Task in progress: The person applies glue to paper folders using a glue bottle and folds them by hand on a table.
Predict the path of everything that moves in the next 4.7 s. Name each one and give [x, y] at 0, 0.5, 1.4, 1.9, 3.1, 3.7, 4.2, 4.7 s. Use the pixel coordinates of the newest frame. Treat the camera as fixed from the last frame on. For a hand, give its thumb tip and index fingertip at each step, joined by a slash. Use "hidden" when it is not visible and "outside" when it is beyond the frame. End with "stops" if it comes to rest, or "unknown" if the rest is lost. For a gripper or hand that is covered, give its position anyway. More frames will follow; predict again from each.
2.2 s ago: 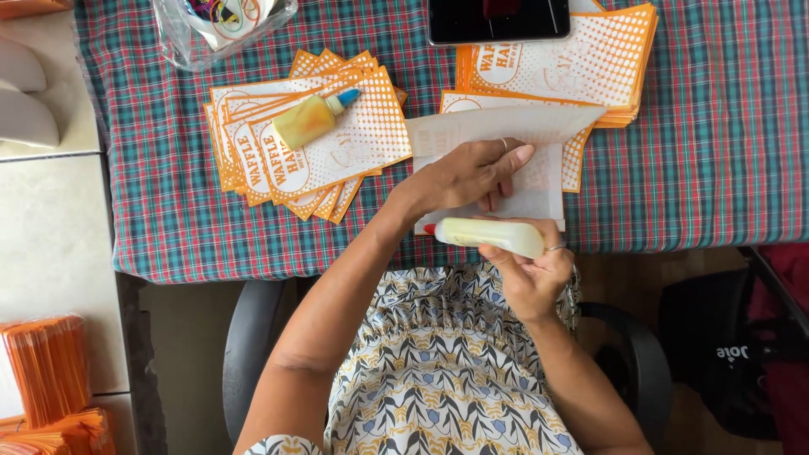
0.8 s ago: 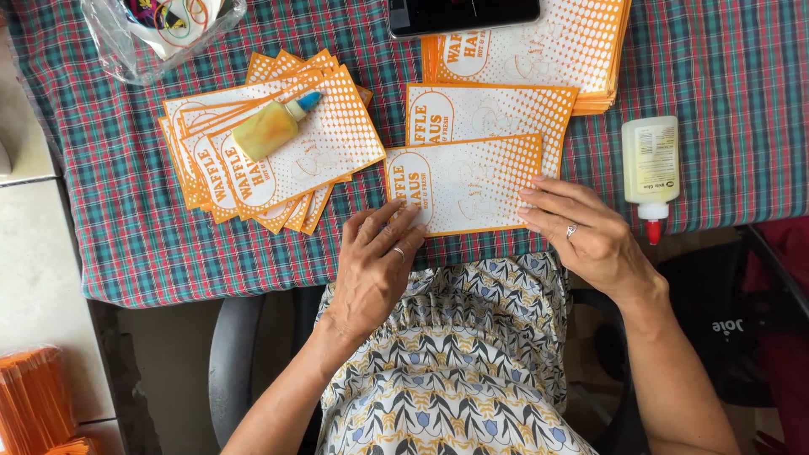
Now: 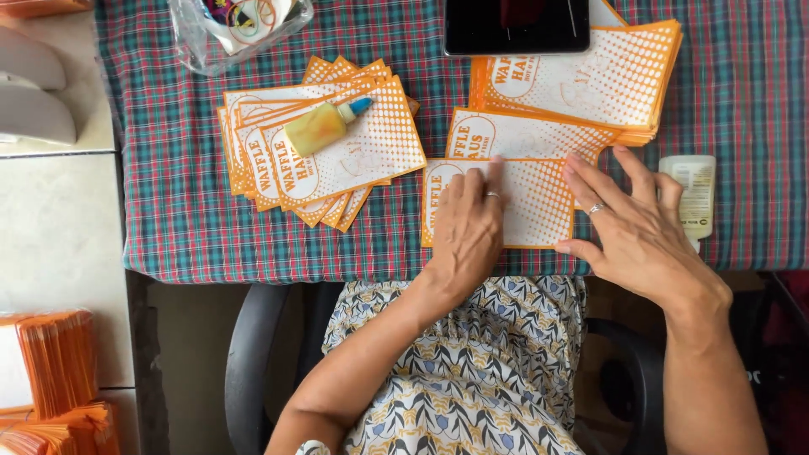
large glue bottle with red tip: [689, 196] [689, 196] [689, 196] [689, 196] [689, 196] [689, 196] [727, 202] [663, 194]
small yellow glue bottle with blue tip: [321, 128] [321, 128] [330, 122] [221, 79] [318, 130] stops
orange and white paper folder: [506, 203] [499, 203] [484, 243] [346, 142] stops
orange and white paper folder: [531, 139] [531, 139] [531, 139] [531, 139] [526, 181] [515, 190] [513, 190] [508, 193]
left hand: [477, 205]/[490, 161] [452, 223]/[427, 167] [337, 155]/[311, 98] [243, 103]/[180, 62] [497, 210]/[497, 212] [539, 229]/[545, 211] [544, 216]/[506, 222] [553, 218]/[548, 149]
right hand: [562, 251]/[568, 167] [565, 249]/[571, 167] [488, 283]/[473, 250] [361, 193]/[342, 159] [634, 221]/[600, 211] [633, 200]/[615, 172] [705, 211]/[757, 187] [644, 200]/[691, 198]

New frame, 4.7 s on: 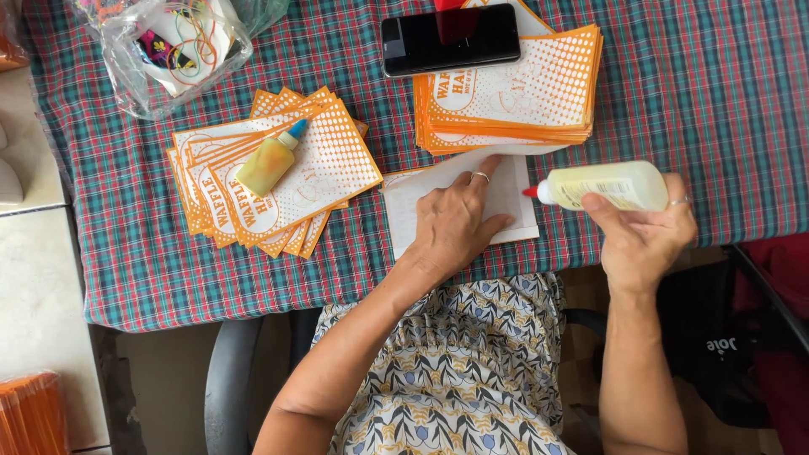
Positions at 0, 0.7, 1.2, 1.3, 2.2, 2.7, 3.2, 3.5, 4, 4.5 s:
large glue bottle with red tip: [602, 188] [711, 213] [755, 258] [618, 214] [615, 177] [599, 186] [603, 182] [613, 219] [569, 241] [455, 254]
left hand: [510, 220]/[495, 155] [510, 222]/[494, 155] [510, 221]/[494, 155] [509, 223]/[496, 158] [510, 223]/[494, 156] [511, 224]/[495, 157] [510, 224]/[494, 156] [511, 225]/[495, 156] [491, 193]/[494, 157] [483, 175]/[491, 166]
right hand: [588, 194]/[629, 188] [714, 257]/[740, 223] [655, 287]/[725, 245] [630, 244]/[697, 222] [605, 180]/[663, 171] [588, 184]/[638, 179] [593, 185]/[641, 177] [606, 221]/[652, 213] [561, 243]/[603, 233] [444, 264]/[474, 237]

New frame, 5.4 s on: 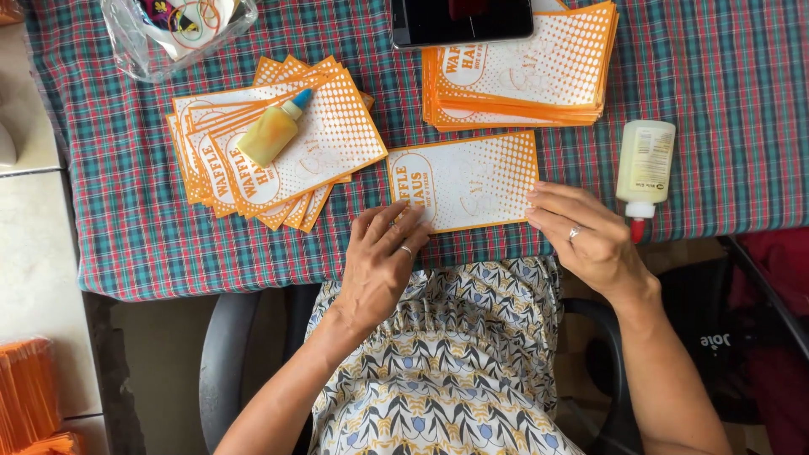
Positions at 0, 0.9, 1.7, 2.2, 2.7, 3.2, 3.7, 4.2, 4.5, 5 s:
small yellow glue bottle with blue tip: [272, 133] [272, 133] [281, 119] [165, 86] [259, 125] [275, 132] stops
orange and white paper folder: [464, 182] [464, 186] [441, 222] [297, 139] [309, 144] stops
orange and white paper folder: [525, 61] [525, 61] [525, 61] [525, 61] [521, 67] [512, 88] [464, 198] [467, 209] [471, 205] [469, 197]
left hand: [424, 234]/[429, 229] [465, 191]/[466, 154] [307, 153]/[263, 103] [179, 121]/[119, 83] [334, 144]/[321, 108] [448, 155]/[464, 133] [434, 225]/[469, 196] [457, 236]/[469, 206] [467, 200]/[466, 189] [530, 284]/[524, 267]
right hand: [534, 215]/[525, 215] [531, 222]/[522, 145] [462, 267]/[450, 232] [332, 185]/[308, 167] [523, 130]/[510, 96] [514, 146]/[515, 115] [528, 235]/[503, 235] [594, 229]/[556, 204] [577, 225]/[545, 220] [546, 204]/[512, 171]

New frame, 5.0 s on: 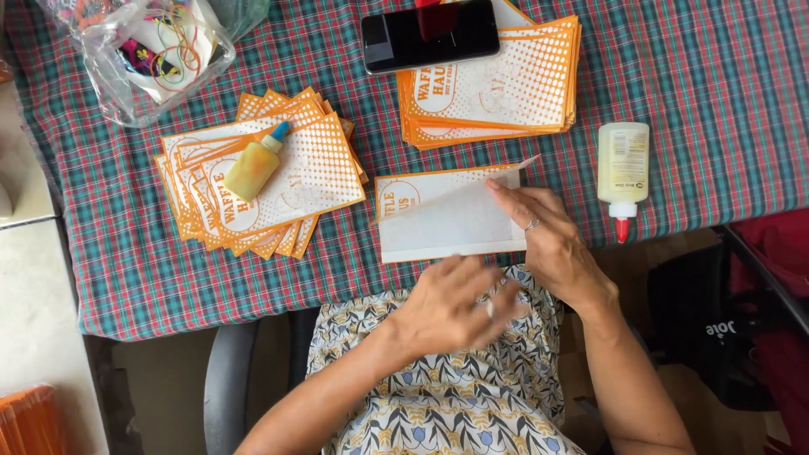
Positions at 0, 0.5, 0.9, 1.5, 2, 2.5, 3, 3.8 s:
large glue bottle with red tip: [623, 171] [623, 171] [623, 171] [623, 171] [660, 161] [592, 184] [588, 173] [602, 233]
orange and white paper folder: [453, 214] [451, 213] [451, 210] [454, 214] [450, 196] [449, 188] stops
left hand: [517, 295]/[511, 279] [477, 212]/[512, 192] [512, 242]/[510, 183] [520, 257]/[511, 180] [499, 222]/[478, 166] [504, 243]/[478, 168] [508, 268]/[479, 166] [501, 237]/[479, 173]
right hand: [528, 214]/[491, 185] [525, 247]/[522, 232] [524, 256]/[522, 256] [591, 210]/[602, 198] [636, 178]/[657, 151] [573, 195]/[602, 178] [569, 183]/[602, 158] [588, 243]/[618, 231]

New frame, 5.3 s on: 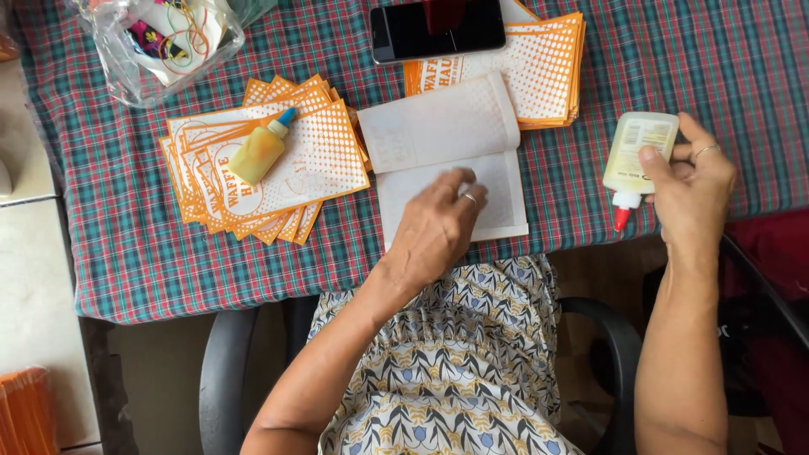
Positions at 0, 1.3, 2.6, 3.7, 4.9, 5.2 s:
orange and white paper folder: [446, 171] [453, 194] [455, 196] [450, 198] [303, 142] [303, 142]
orange and white paper folder: [508, 66] [508, 66] [508, 66] [508, 66] [494, 76] [478, 157]
left hand: [462, 191]/[476, 188] [412, 243]/[413, 237] [413, 240]/[411, 230] [377, 217]/[384, 174] [319, 147]/[302, 116] [403, 176]/[412, 158]
right hand: [646, 150]/[682, 116] [522, 231]/[511, 229] [522, 237]/[515, 154] [486, 239]/[484, 175] [480, 135]/[483, 98] [494, 203]/[469, 179]

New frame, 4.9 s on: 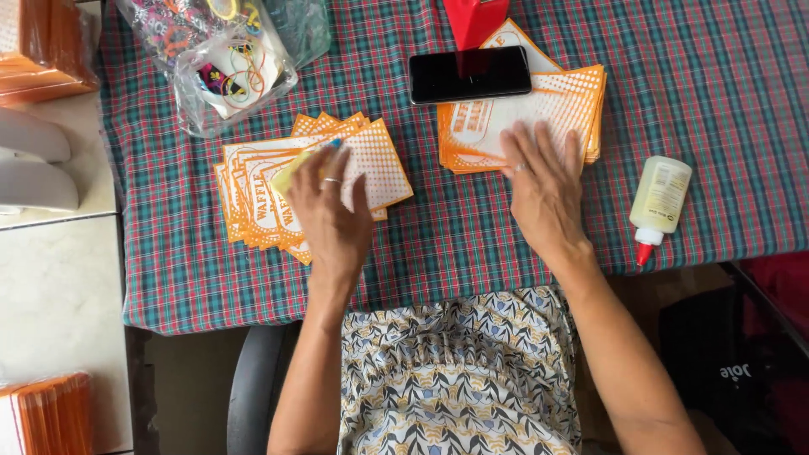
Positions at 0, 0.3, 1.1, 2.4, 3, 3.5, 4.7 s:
large glue bottle with red tip: [660, 202] [660, 202] [660, 202] [660, 202] [684, 196] [614, 206] [624, 248]
orange and white paper folder: [521, 120] [506, 192] [493, 214] [492, 221] [484, 224] stops
orange and white paper folder: hidden hidden [493, 176] [566, 224] stops
left hand: [358, 177]/[347, 150] [436, 207]/[447, 191] [478, 238]/[473, 218] [558, 311]/[535, 289] [522, 230]/[514, 208] [526, 243]/[521, 192] [529, 257]/[522, 192]
right hand: [506, 171]/[509, 138] [518, 234]/[495, 211] [599, 231]/[579, 218] [550, 232]/[526, 227] [660, 200]/[684, 184] [602, 213]/[630, 204] [610, 259]/[638, 249]

